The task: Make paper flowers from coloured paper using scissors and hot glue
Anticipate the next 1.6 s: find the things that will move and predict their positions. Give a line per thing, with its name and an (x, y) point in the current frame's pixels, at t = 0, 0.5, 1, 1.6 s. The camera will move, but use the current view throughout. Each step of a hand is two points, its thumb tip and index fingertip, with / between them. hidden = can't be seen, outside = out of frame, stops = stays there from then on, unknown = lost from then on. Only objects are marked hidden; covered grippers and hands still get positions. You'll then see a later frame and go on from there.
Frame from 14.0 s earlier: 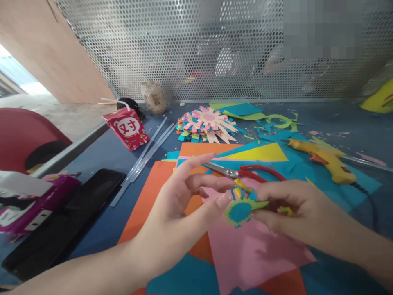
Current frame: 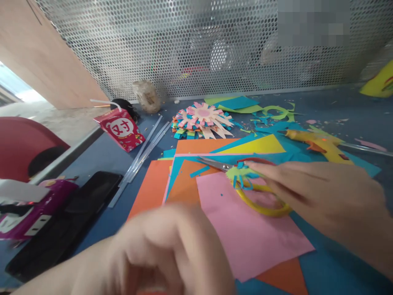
green and blue paper flower: (241, 175) (237, 196) (232, 221) (233, 215)
right hand: (279, 182)/(257, 168) (256, 188)/(251, 189) (253, 217)/(252, 228) (256, 212)/(250, 220)

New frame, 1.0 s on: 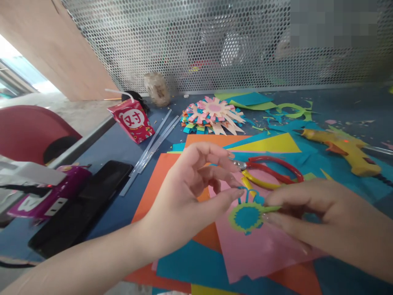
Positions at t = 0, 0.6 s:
right hand: (267, 214)/(266, 225) (270, 210)/(263, 218)

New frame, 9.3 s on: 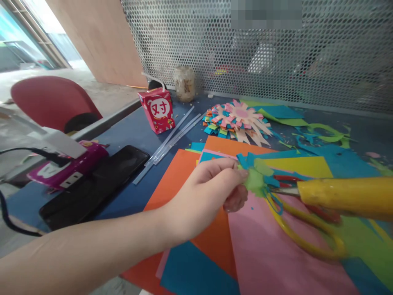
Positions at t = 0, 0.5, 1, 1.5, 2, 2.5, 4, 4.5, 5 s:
green and blue paper flower: (259, 178) (236, 152) (240, 156) (262, 173) (279, 171) (273, 220) (280, 220) (289, 185) (281, 191)
left hand: (247, 173)/(232, 193) (226, 154)/(218, 167) (231, 154)/(221, 169) (241, 165)/(230, 184) (246, 170)/(237, 198) (269, 180)/(237, 183) (239, 151)/(257, 169) (284, 213)/(308, 208) (296, 231)/(289, 237)

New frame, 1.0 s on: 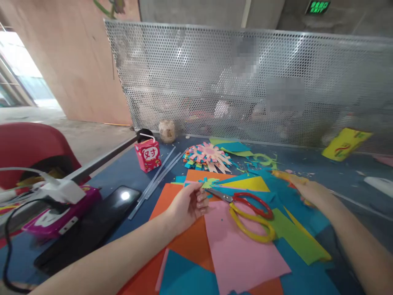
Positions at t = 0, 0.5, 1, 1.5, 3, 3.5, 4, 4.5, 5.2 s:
green and blue paper flower: (208, 184) (220, 192) (226, 189) (226, 217) (230, 217) (233, 196) (230, 201) stops
left hand: (203, 183)/(198, 193) (209, 189)/(203, 201) (212, 191)/(207, 208) (218, 193)/(204, 198) (205, 181)/(214, 189) (229, 210)/(237, 205) (234, 218)/(234, 225) (227, 208)/(228, 204) (226, 203)/(224, 209)

